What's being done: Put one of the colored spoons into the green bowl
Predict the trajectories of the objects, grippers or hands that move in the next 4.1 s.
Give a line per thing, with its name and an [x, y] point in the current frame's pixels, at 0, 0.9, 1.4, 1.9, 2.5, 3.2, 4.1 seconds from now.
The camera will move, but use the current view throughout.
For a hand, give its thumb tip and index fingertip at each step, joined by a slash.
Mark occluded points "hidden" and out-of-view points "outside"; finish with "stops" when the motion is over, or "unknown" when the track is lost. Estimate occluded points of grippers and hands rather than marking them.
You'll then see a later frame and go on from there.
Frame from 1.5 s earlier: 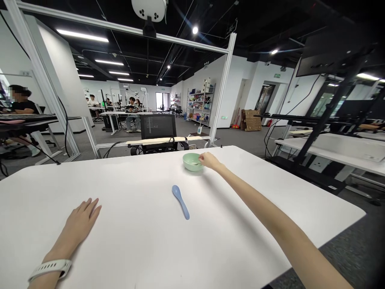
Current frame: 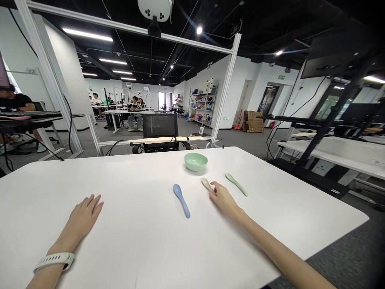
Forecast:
beige plastic spoon: [211, 189] [178, 194] [172, 203] [175, 201] [176, 201] [177, 202] hidden
blue plastic spoon: [182, 201] [182, 201] [183, 196] [233, 173] [216, 184] [233, 179] [235, 181]
green plastic spoon: [236, 184] [236, 184] [236, 184] [236, 184] [212, 184] [213, 191] [213, 191]
left hand: [100, 205]/[98, 197] [151, 194]/[151, 206] [172, 193]/[169, 206] [172, 193]/[173, 203] stops
right hand: [213, 192]/[210, 185] [178, 203]/[175, 197] [181, 200]/[177, 192] [233, 180]/[233, 178] [216, 188]/[218, 192] [233, 181]/[233, 183] [237, 183]/[237, 185]

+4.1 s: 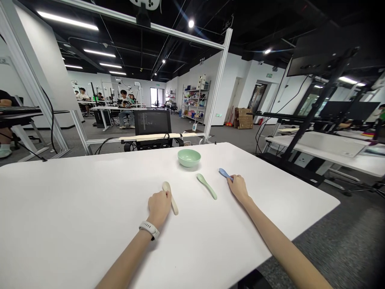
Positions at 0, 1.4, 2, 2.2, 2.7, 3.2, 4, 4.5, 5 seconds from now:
beige plastic spoon: hidden [170, 198] [170, 198] [170, 198] [170, 198] [169, 195] [185, 172] [193, 161] [193, 161]
right hand: [228, 177]/[229, 179] [227, 174]/[228, 171] [209, 177]/[204, 173] [209, 177]/[203, 176] [210, 177]/[204, 175] [168, 197]/[168, 193] [190, 158]/[188, 160] [207, 164]/[202, 162] [212, 175]/[206, 175]

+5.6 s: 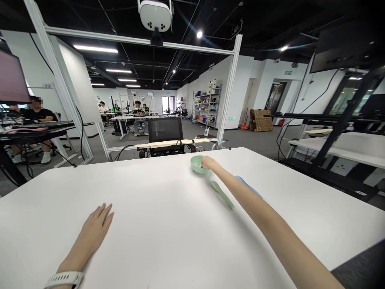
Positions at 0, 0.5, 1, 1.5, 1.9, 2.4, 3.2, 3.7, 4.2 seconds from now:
beige plastic spoon: [214, 171] [221, 173] [227, 185] [219, 191] stops
green plastic spoon: [223, 195] [223, 195] [218, 192] [191, 201] [190, 203] [187, 203] stops
left hand: [109, 214]/[110, 206] [182, 209]/[186, 197] [231, 208]/[225, 192] [197, 215]/[197, 199] [196, 218]/[195, 201] [191, 218]/[193, 201] [192, 218]/[191, 200] stops
right hand: [199, 165]/[200, 165] [222, 177]/[220, 178] [227, 187]/[225, 185] [220, 193]/[217, 195] [218, 192]/[217, 197] stops

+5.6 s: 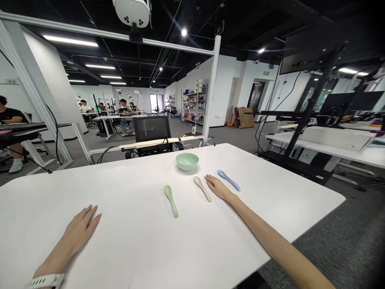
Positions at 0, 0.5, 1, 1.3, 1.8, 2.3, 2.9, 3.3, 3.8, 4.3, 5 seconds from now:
beige plastic spoon: [203, 189] [203, 189] [203, 175] [190, 161] [189, 164] [191, 164] [191, 164] [190, 163] [189, 164] [197, 158] [202, 183]
right hand: [207, 181]/[202, 178] [204, 180]/[203, 177] [205, 177]/[202, 174] [196, 161]/[193, 163] [192, 160]/[191, 162] [210, 184]/[206, 178] [207, 174]/[202, 170] [190, 160]/[192, 161] [190, 163]/[190, 162] [197, 161]/[196, 163] [198, 185]/[198, 185]

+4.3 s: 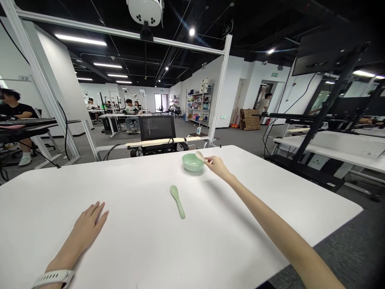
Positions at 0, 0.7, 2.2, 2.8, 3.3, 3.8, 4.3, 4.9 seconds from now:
beige plastic spoon: [204, 159] [209, 185] [211, 190] stops
blue plastic spoon: [240, 182] [240, 182] [175, 195] [179, 202] [182, 200] stops
green plastic spoon: [178, 201] [178, 201] [178, 192] [226, 175] [232, 180] stops
left hand: [105, 214]/[104, 204] [105, 214]/[102, 204] [186, 218]/[176, 193] [188, 216]/[183, 198] [191, 213]/[186, 196] [190, 213]/[186, 195] stops
right hand: [204, 162]/[203, 164] [205, 186]/[204, 186] [179, 200]/[181, 200] [225, 179]/[223, 183] [234, 183]/[231, 180] stops

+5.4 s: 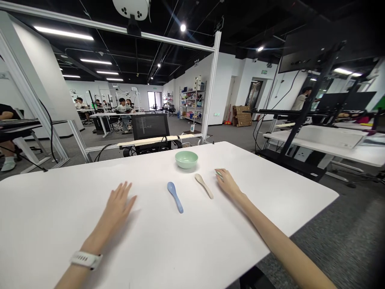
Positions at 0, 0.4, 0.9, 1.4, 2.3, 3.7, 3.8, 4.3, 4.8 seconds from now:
beige plastic spoon: [204, 185] [204, 185] [204, 185] [204, 185] [191, 157] [191, 161] [191, 161] [189, 151] [227, 174]
left hand: [134, 199]/[131, 185] [101, 213]/[101, 205] stops
right hand: [217, 175]/[213, 171] [208, 179]/[203, 177] [208, 179]/[203, 176] [208, 179]/[203, 177] [196, 157]/[194, 160] [200, 156]/[197, 156] [194, 155]/[192, 155] [193, 153]/[191, 152] [228, 179]/[230, 180]

